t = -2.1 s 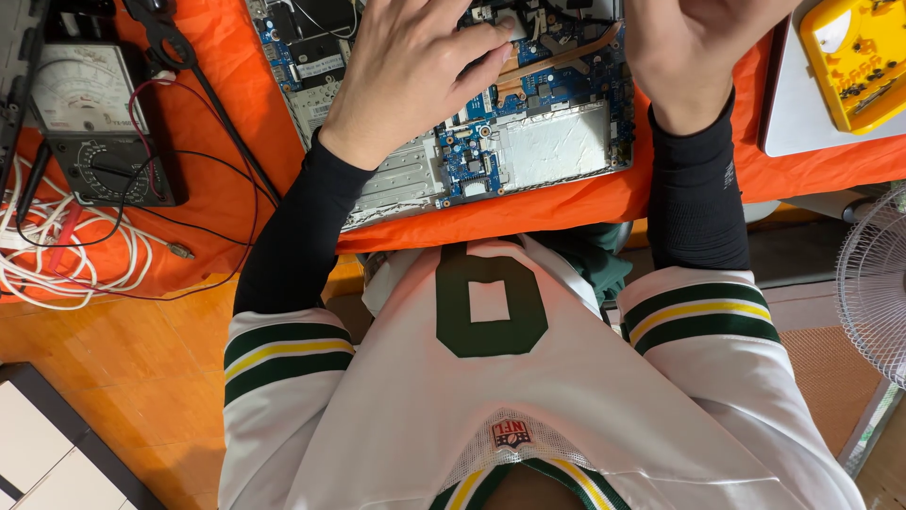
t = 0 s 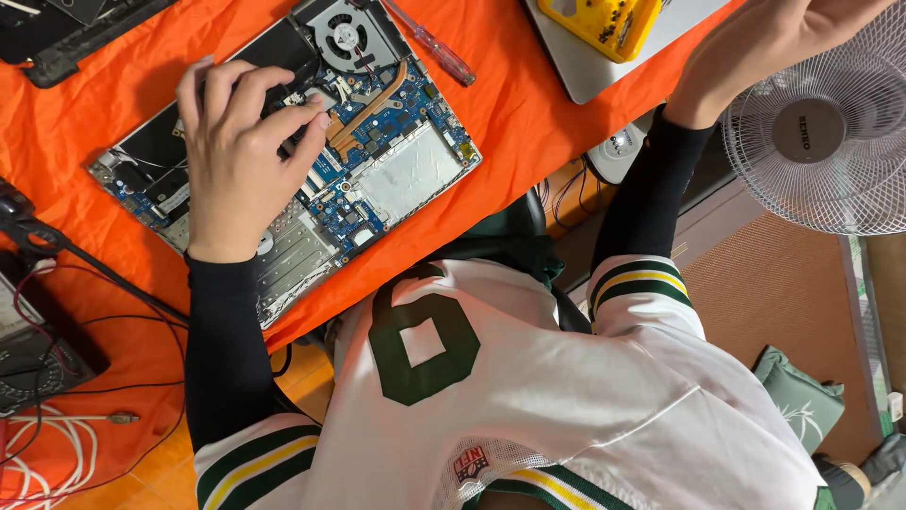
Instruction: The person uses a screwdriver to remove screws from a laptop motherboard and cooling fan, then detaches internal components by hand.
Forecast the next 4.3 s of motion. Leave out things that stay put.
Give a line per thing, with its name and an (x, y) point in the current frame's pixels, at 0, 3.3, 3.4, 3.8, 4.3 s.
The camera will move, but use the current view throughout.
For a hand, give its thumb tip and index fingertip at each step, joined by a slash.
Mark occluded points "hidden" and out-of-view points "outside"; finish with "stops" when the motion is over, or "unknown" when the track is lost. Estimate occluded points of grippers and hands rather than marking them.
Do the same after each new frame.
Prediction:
left hand: (312, 123)/(308, 117) (249, 153)/(267, 141) (256, 154)/(272, 143) (284, 165)/(273, 135) (293, 159)/(269, 134)

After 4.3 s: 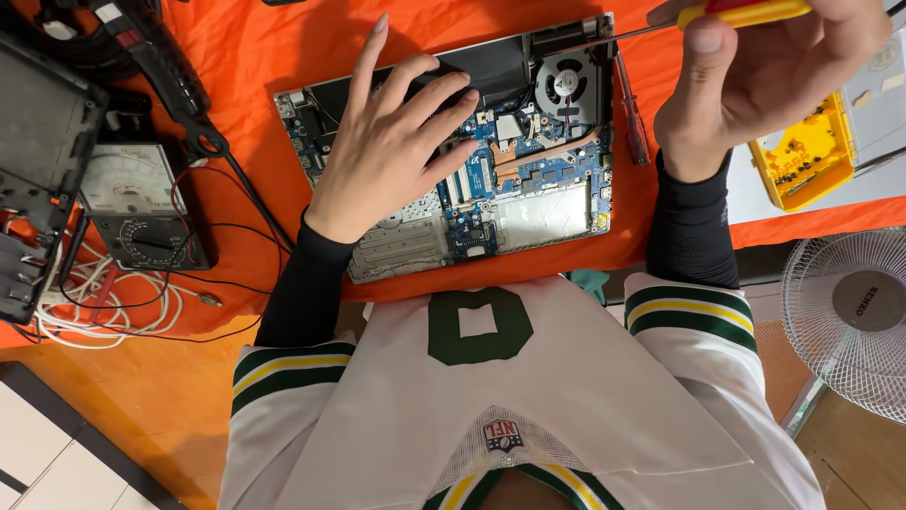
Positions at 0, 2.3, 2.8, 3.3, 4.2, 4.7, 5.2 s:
screwdriver with yellow and red handle: (694, 18) (591, 59) hidden hidden (612, 191) (608, 203) (590, 217)
left hand: (469, 144)/(458, 107) (540, 201)/(526, 130) (543, 200)/(531, 132) (539, 198)/(537, 128) (554, 209)/(551, 137) (557, 206)/(551, 133) (559, 201)/(552, 129)
right hand: (702, 24)/outside (660, 46)/(684, 38) unknown

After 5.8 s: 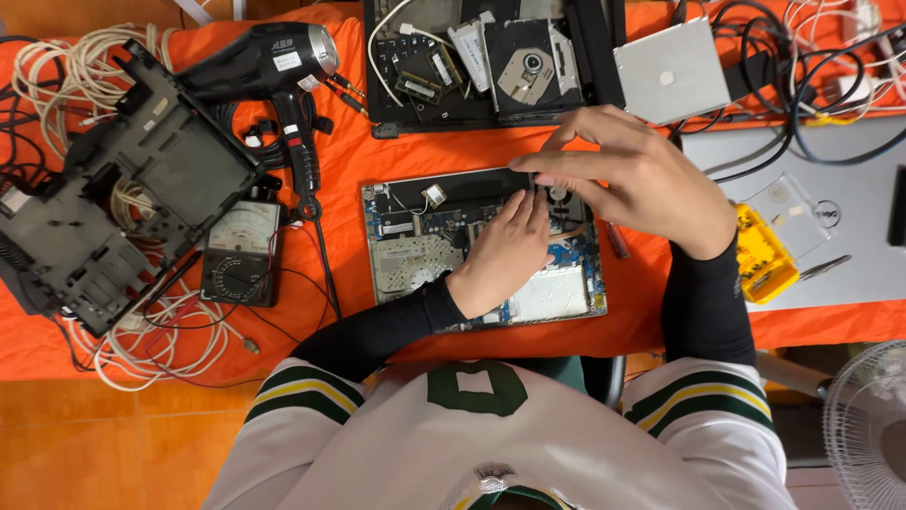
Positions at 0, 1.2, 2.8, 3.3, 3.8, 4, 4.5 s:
screwdriver with yellow and red handle: (539, 177) (520, 163) hidden hidden (530, 135) (527, 143) (534, 146)
left hand: (546, 259)/(536, 206) (541, 264)/(524, 204) (522, 251)/(524, 200) (521, 250)/(530, 217) (523, 254)/(540, 214) (525, 257)/(527, 204) (542, 269)/(530, 212)
right hand: (549, 183)/(525, 161) (523, 174)/(506, 145) unknown

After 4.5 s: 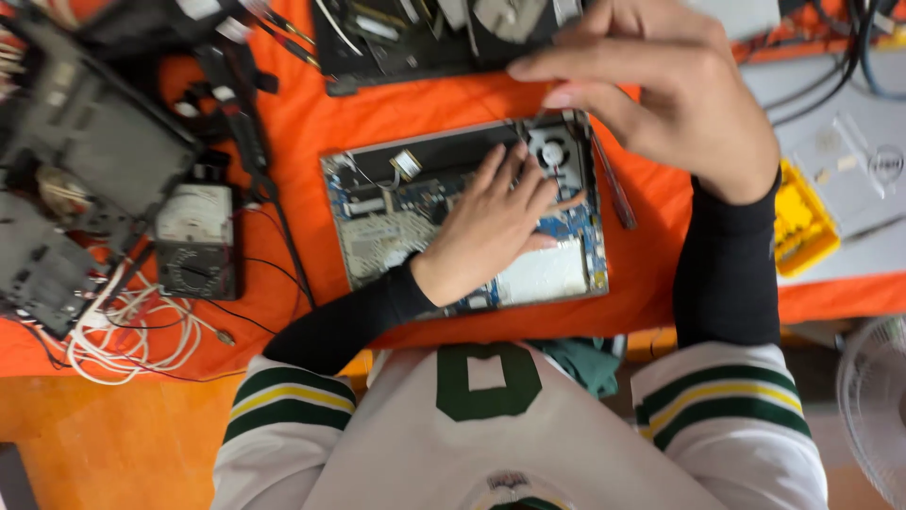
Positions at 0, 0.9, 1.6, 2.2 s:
screwdriver with yellow and red handle: (545, 108) (529, 140) hidden hidden
left hand: (552, 240)/(539, 176) (549, 248)/(539, 192) (536, 250)/(534, 200) (534, 267)/(533, 209)
right hand: (546, 101)/(532, 64) (542, 138)/(524, 107) (509, 137)/(512, 104) (510, 145)/(510, 115)

